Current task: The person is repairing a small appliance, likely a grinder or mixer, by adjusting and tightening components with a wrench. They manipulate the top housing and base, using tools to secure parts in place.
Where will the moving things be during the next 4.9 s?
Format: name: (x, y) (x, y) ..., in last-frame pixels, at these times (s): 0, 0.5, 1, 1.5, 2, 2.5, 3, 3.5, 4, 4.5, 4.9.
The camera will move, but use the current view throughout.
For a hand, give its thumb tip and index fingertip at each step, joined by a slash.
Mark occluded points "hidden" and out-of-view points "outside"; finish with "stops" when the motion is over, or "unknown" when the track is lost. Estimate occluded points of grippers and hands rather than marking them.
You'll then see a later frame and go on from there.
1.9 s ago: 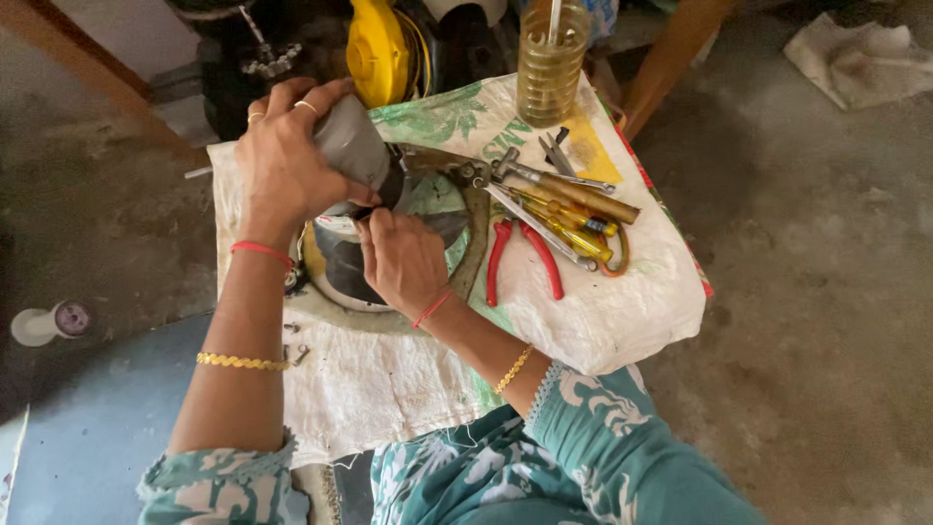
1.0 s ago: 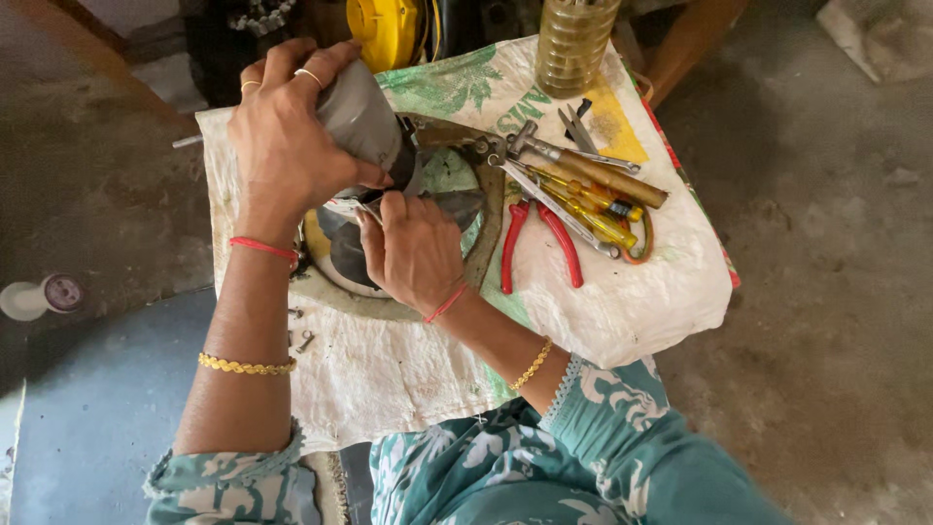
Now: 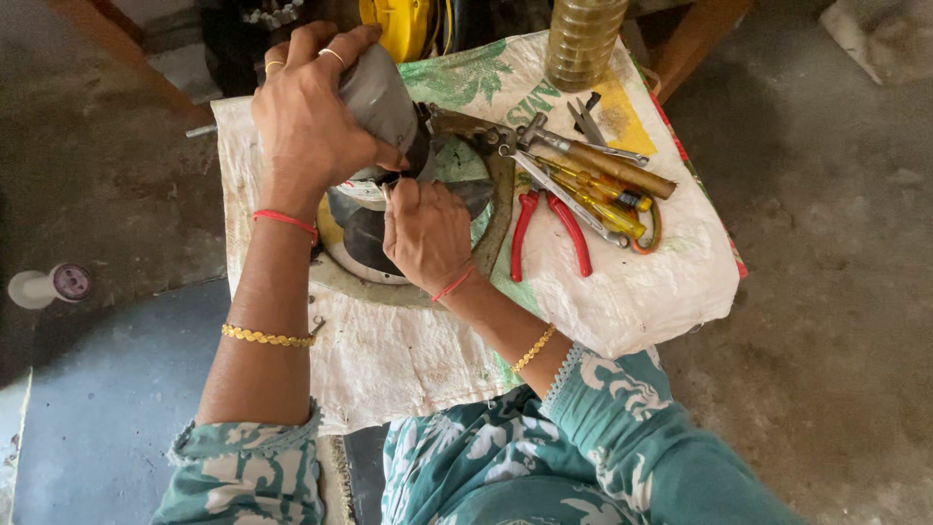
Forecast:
exhaust fan with grey motor and metal frame: (402, 175) (400, 174) (401, 178) (400, 180) (376, 195) (373, 208) (383, 203) stops
long silver wrench: (569, 198) (569, 198) (563, 208) (580, 223) (596, 223) (583, 223) stops
red-handled pliers: (545, 219) (545, 219) (525, 228) (547, 222) (529, 200) (523, 215) stops
left hand: (393, 161)/(369, 36) (391, 163)/(368, 32) (392, 167)/(368, 37) (393, 164)/(366, 35) (388, 128)/(274, 25) (396, 161)/(256, 61) (391, 150)/(286, 68) (394, 150)/(292, 68) stops
right hand: (385, 192)/(400, 195) (474, 163)/(493, 165) (514, 206)/(541, 178) (537, 201)/(557, 173) (512, 149)/(539, 120) (431, 126)/(430, 122) (433, 112)/(445, 135) (427, 108)/(443, 132) (434, 111)/(452, 141) (434, 122)/(440, 119) (442, 131)/(445, 127)

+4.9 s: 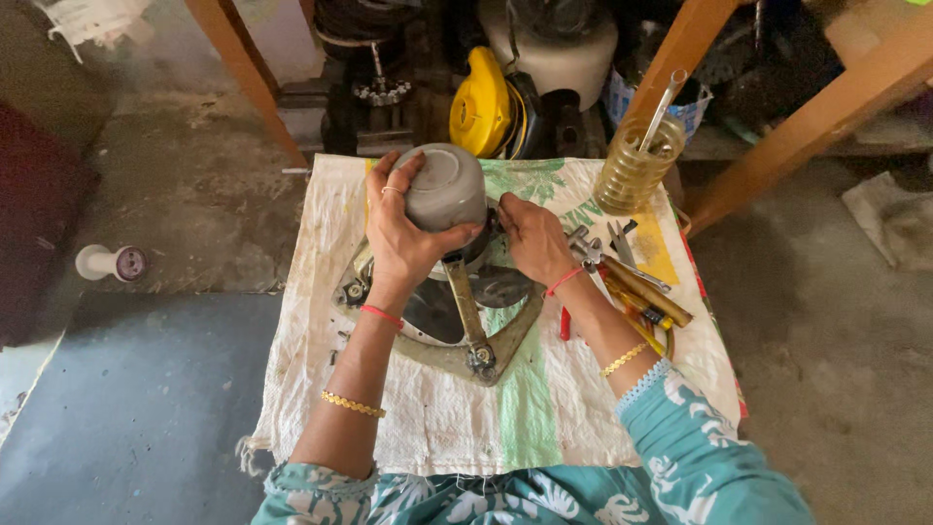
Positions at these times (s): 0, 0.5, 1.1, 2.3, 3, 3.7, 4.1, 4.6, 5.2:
left hand: (472, 227)/(418, 156) (469, 228)/(416, 157) (462, 232)/(389, 166) (441, 246)/(382, 203) (444, 252)/(386, 209) (399, 162)/(365, 114) (406, 172)/(361, 133) (384, 159)/(359, 142) (402, 169)/(367, 131)
right hand: (506, 217)/(509, 215) (502, 208)/(507, 216) (568, 194)/(581, 207) (550, 239)/(556, 232) (549, 242)/(555, 236) (549, 240)/(555, 235) (551, 235)/(556, 233) (434, 138)/(442, 114) (410, 171)/(416, 127)

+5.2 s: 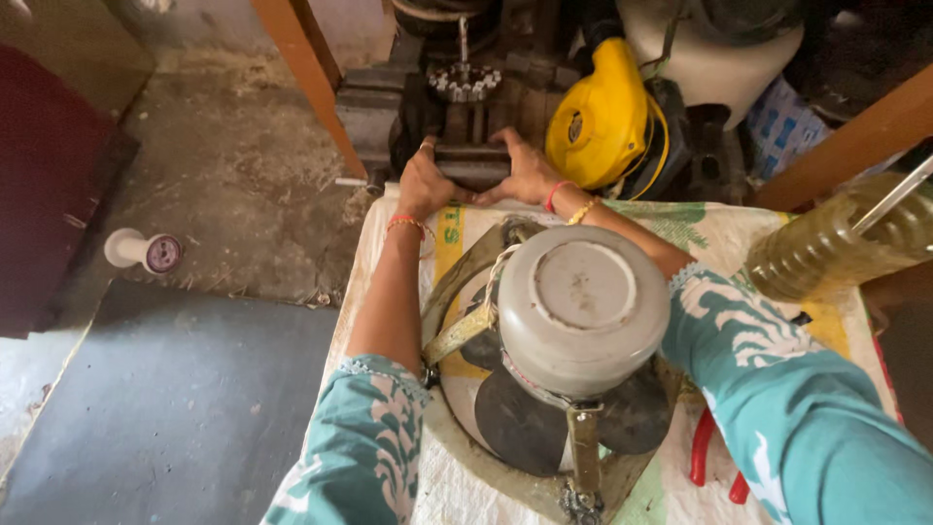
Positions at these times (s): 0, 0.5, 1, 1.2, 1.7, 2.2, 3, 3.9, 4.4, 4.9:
exhaust fan with grey motor and metal frame: (566, 365) (566, 365) (566, 365) (566, 365) (566, 365) (566, 365) (566, 365) (540, 382) (531, 382) (528, 371)
heavy dark metal block with pin: (472, 165) (477, 131) (457, 61) hidden outside outside outside hidden hidden hidden
long silver wrench: outside outside outside outside outside outside (831, 522) (824, 458) (853, 486) (853, 486)
left hand: (473, 196)/(430, 139) (481, 157)/(451, 117) (440, 52)/outside (281, 142)/outside outside outside outside/(449, 491) (456, 418)/(427, 390) (425, 336)/(429, 384) (434, 315)/(432, 363)
right hand: (484, 200)/(496, 138) (485, 149)/(502, 96) (450, 30)/outside (272, 140)/(279, 15) outside outside (762, 462)/(799, 432) (827, 366)/(840, 355) (730, 417)/(740, 374) (673, 380)/(659, 355)

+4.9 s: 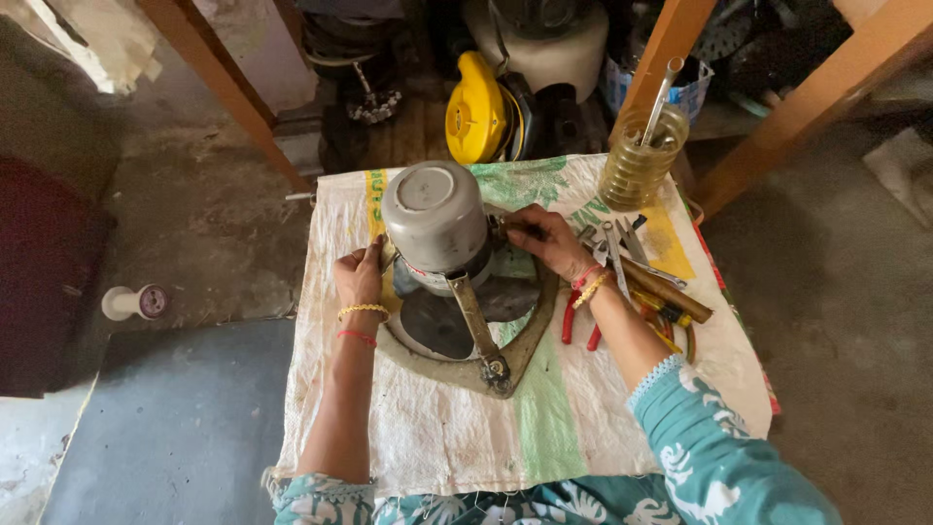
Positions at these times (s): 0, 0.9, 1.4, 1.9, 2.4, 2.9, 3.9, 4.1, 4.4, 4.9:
exhaust fan with grey motor and metal frame: (449, 274) (442, 252) (456, 251) (455, 258) (459, 259) (460, 260) (450, 258) (450, 257) (453, 254) (459, 262)
left hand: (376, 237)/(380, 267) (426, 156)/(423, 164) (440, 157)/(439, 156) (497, 233)/(513, 147) (490, 227)/(511, 162) (501, 227)/(518, 148) (427, 300)/(420, 288) (433, 314)/(426, 294) (439, 317)/(435, 298) (434, 300)/(439, 286)
right hand: (510, 235)/(506, 227) (479, 284)/(484, 291) (475, 287)/(486, 302) (482, 285)/(493, 297) (483, 283)/(497, 296) (479, 282)/(493, 294) (542, 237)/(542, 238) (506, 267)/(516, 272) (505, 269)/(515, 258) (510, 265)/(530, 254)

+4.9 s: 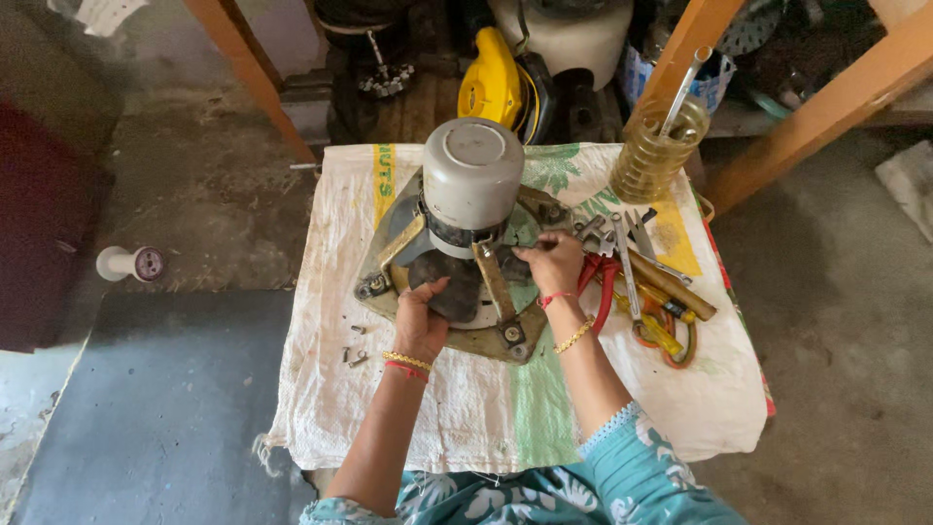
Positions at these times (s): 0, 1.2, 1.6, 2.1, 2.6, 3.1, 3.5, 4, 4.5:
right hand: (516, 248)/(536, 238) (493, 260)/(511, 246) (479, 250)/(486, 251) (471, 245)/(483, 252) (481, 245)/(489, 245) (474, 243)/(487, 249) (476, 232)/(488, 254) (471, 242)/(486, 254) (471, 240)/(489, 251)

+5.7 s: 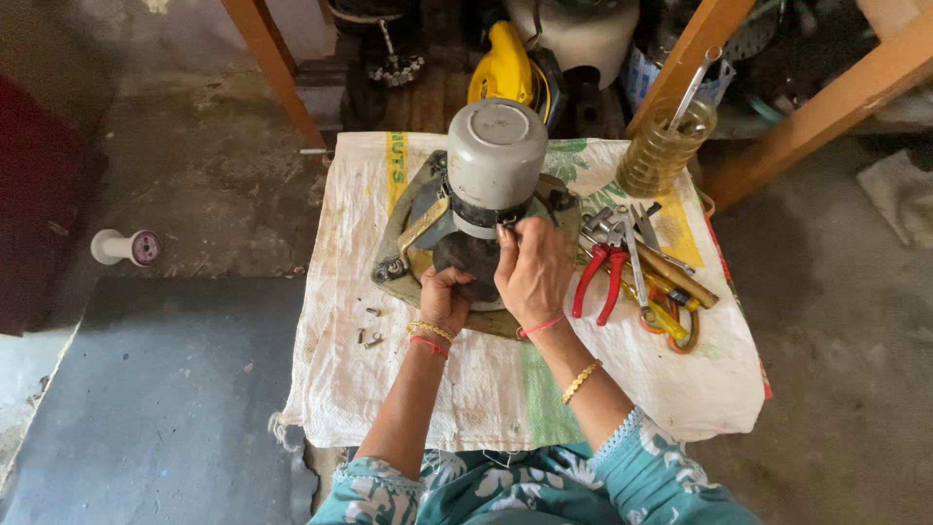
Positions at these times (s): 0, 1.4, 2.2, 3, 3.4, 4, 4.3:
right hand: (502, 231)/(517, 238) (505, 229)/(515, 235) (503, 226)/(515, 235) (510, 214)/(516, 230) (504, 223)/(511, 234) (647, 237)/(659, 239) (640, 228)/(661, 223)

